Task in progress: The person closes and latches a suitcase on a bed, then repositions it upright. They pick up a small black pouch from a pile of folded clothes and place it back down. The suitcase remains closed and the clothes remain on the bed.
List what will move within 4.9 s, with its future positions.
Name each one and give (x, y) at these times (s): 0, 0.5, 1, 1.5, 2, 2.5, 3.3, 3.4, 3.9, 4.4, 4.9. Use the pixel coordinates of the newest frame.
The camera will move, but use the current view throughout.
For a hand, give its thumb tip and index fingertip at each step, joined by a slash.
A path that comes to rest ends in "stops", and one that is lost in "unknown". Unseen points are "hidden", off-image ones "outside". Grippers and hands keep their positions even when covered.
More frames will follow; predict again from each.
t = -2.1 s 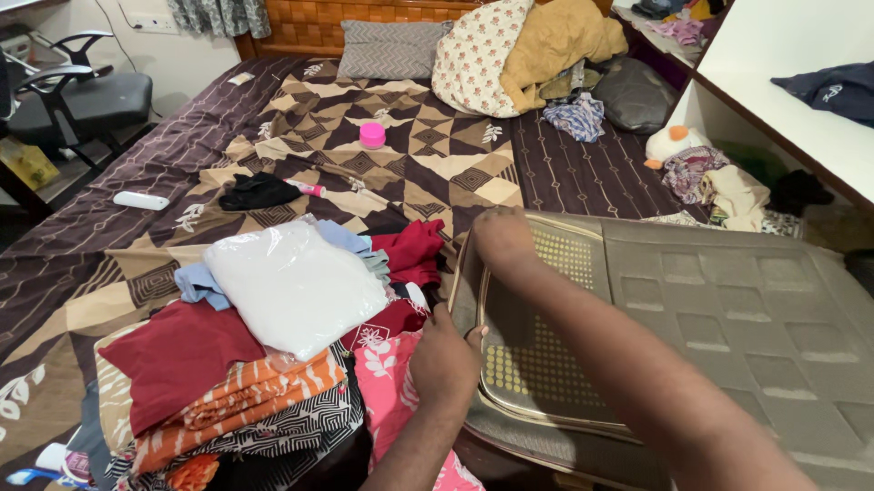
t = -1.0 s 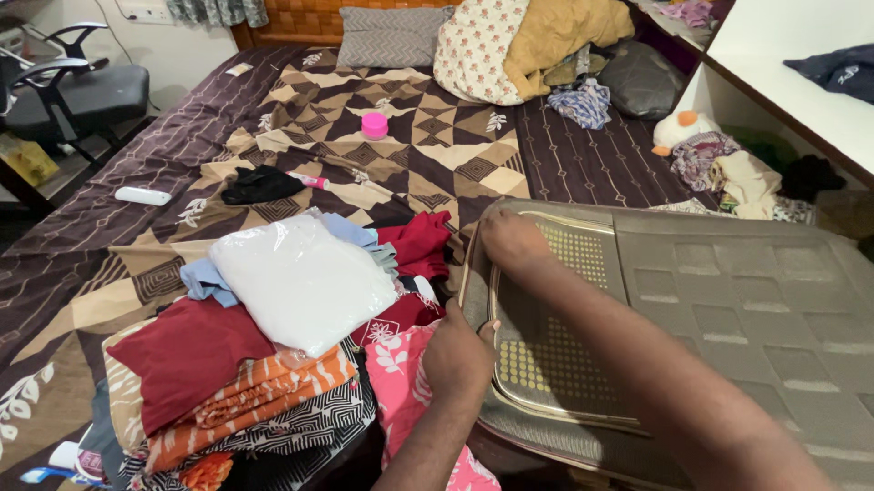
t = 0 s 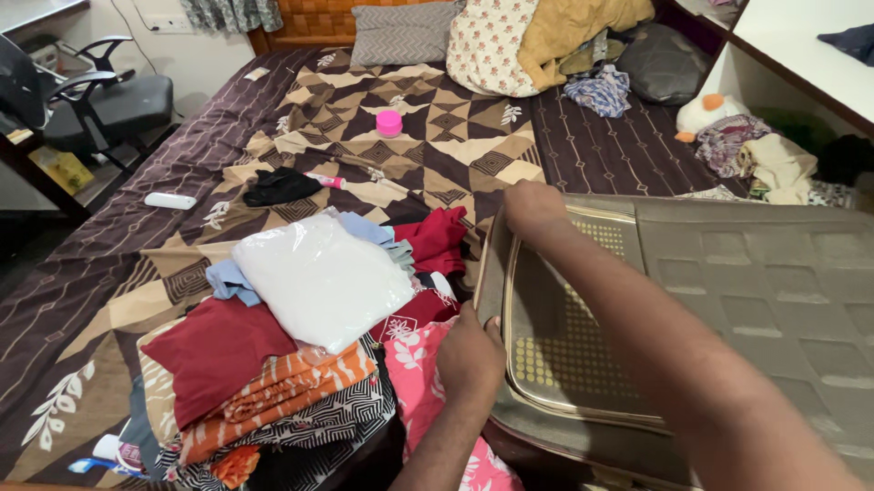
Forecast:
olive-grey suitcase: (703, 341) (712, 341) (732, 358) (722, 358) (743, 363) (730, 360) (723, 346) (723, 346) (732, 350) (739, 363) (742, 363)
left hand: (493, 320)/(468, 308) (478, 317)/(473, 311) (478, 308)/(474, 305) (472, 309)/(471, 303) (481, 306)/(478, 294) (519, 269)/(500, 270) (522, 268)/(514, 280) (523, 266)/(519, 280) (527, 263)/(529, 267) (513, 306)/(517, 313) (510, 294)/(514, 300)
right hand: (515, 210)/(517, 208) (492, 281)/(497, 282) (512, 350)/(508, 342) (500, 290)/(506, 285) (498, 331)/(492, 330) (517, 324)/(513, 320) (507, 340)/(489, 331) (485, 339)/(475, 335) (508, 409)/(512, 402) (502, 375)/(500, 360) (490, 385)/(479, 361)

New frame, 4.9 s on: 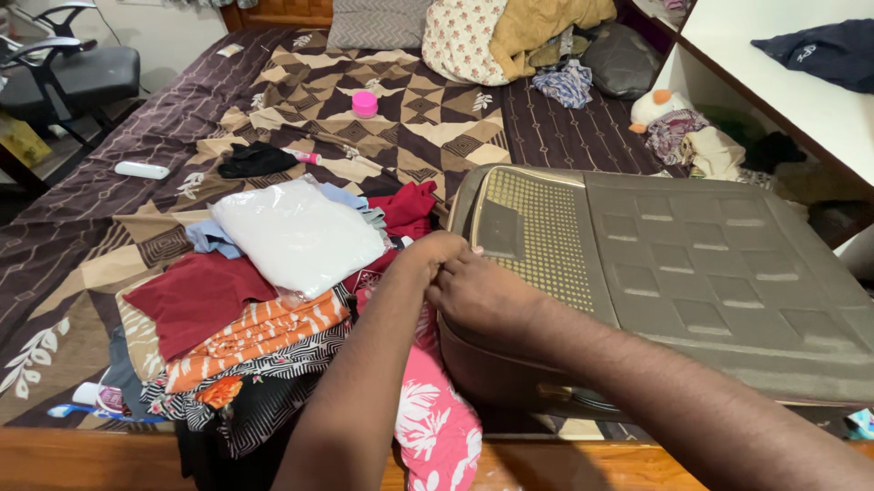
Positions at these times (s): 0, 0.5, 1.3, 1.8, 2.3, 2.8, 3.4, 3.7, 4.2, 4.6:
left hand: (472, 248)/(476, 253) (484, 250)/(483, 254) (480, 259)/(477, 262) (483, 260)/(475, 266) (462, 278)/(470, 271) (477, 277)/(467, 264) (458, 275)/(463, 271) (451, 271)/(457, 271) (465, 270)/(451, 278) (473, 268)/(462, 276)
right hand: (448, 305)/(440, 288) (493, 339)/(486, 331) (461, 320)/(450, 304) (505, 347)/(501, 337) (475, 328)/(474, 318) (492, 342)/(490, 333) (463, 317)/(458, 305) (452, 312)/(452, 302) (508, 347)/(504, 337) (532, 348)/(516, 336)

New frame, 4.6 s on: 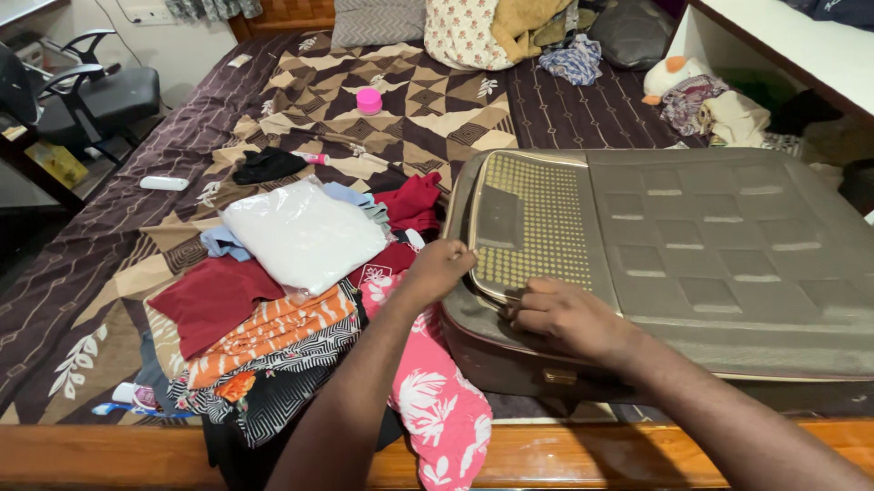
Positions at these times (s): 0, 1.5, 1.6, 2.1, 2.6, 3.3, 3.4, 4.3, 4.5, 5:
olive-grey suitcase: (653, 267) (657, 266) (656, 265) (662, 271) (662, 269) (655, 264) (661, 271) (674, 271) (672, 271) (662, 273)
left hand: (475, 256)/(466, 265) (486, 274)/(471, 274) (485, 275)/(479, 275) (490, 277)/(471, 286) (482, 265)/(473, 283) (489, 269)/(476, 280) (500, 281)/(481, 292) (495, 283)/(466, 303) (493, 287)/(476, 292) (486, 267)/(470, 282)
right hand: (533, 332)/(516, 322) (524, 321)/(522, 313) (522, 324)/(519, 314) (503, 318)/(500, 308) (512, 318)/(514, 309) (536, 332)/(537, 322) (529, 331)/(526, 321) (644, 345)/(642, 335) (637, 342)/(635, 332) (593, 333)/(593, 327)

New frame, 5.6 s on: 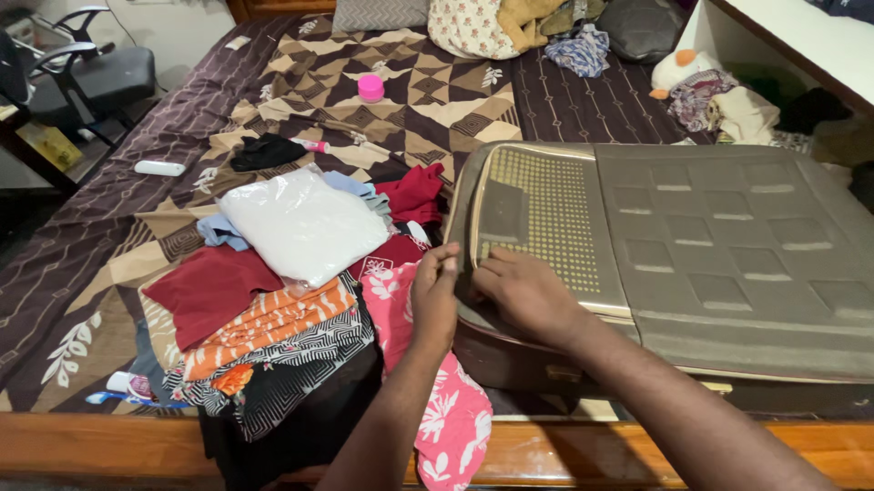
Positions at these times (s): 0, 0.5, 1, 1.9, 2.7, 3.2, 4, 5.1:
olive-grey suitcase: (664, 266) (655, 264) (649, 264) (644, 266) (653, 268) (662, 268) stops
left hand: (451, 263)/(455, 250) (452, 275)/(443, 262) (457, 284)/(459, 264) (460, 297)/(465, 261) (452, 293)/(464, 260) (451, 295)/(464, 264) (652, 329)/(631, 305) (529, 283)/(500, 243)
right hand: (485, 298)/(483, 293) (454, 260)/(458, 250) (467, 207)/(470, 198) (500, 131)/(514, 123) (604, 144)/(618, 139) (601, 205)/(610, 188) (626, 286)/(641, 269) (624, 283)/(636, 268)

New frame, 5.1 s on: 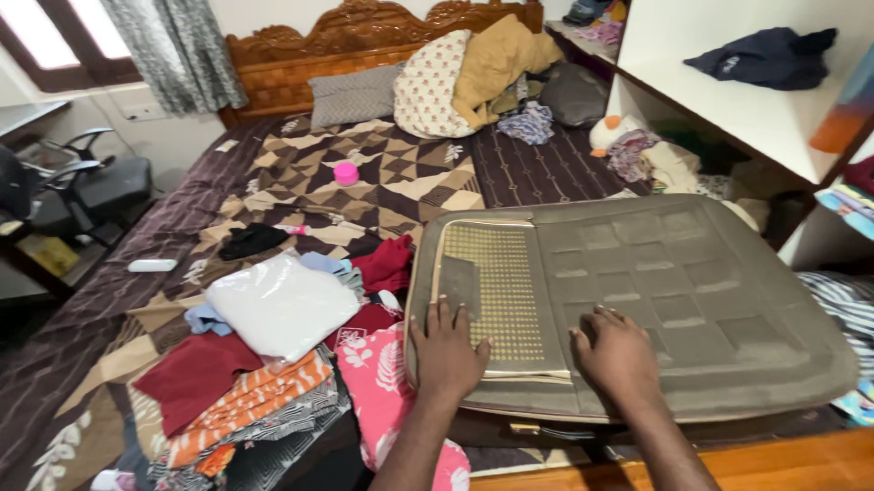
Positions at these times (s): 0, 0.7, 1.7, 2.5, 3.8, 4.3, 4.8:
olive-grey suitcase: (615, 311) (615, 311) (615, 311) (615, 314) (620, 245) (600, 243) (621, 252)
left hand: (489, 341)/(460, 306) (489, 344)/(462, 307) (504, 341)/(470, 292) (472, 288)/(444, 255) (448, 197)/(416, 181) (435, 188)/(427, 206) (426, 209)/(419, 237)
right hand: (577, 333)/(588, 318) (591, 338)/(614, 304) (718, 347)/(763, 318) (765, 317)/(826, 300) (796, 127)/(838, 117) (752, 166)/(777, 141) (604, 230)/(637, 191)

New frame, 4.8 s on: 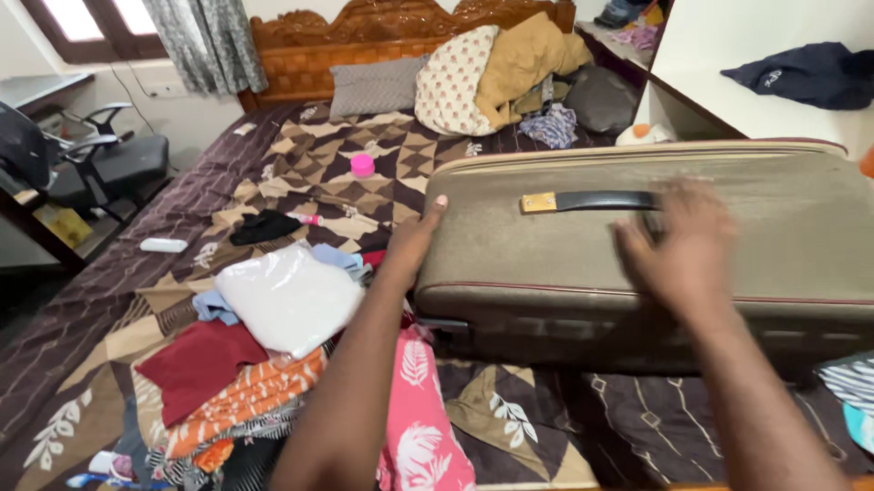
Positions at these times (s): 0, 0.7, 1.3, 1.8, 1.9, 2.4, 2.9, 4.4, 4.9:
olive-grey suitcase: (642, 252) (644, 257) (651, 253) (642, 251) (635, 253) (651, 261) (652, 258) (665, 375) (666, 381)
left hand: (442, 198)/(431, 226) (447, 207)/(444, 233) (582, 237)/(571, 200) (573, 232)/(566, 198) (573, 232)/(563, 200) (569, 237)/(562, 208) (568, 241)/(561, 213) (410, 273)/(441, 286) (438, 312)/(450, 300)
right hand: (626, 229)/(664, 190) (624, 193)/(647, 205) (672, 144)/(679, 188) (598, 229)/(596, 199) (601, 226)/(598, 198) (597, 230)/(602, 207) (599, 231)/(607, 211) unknown

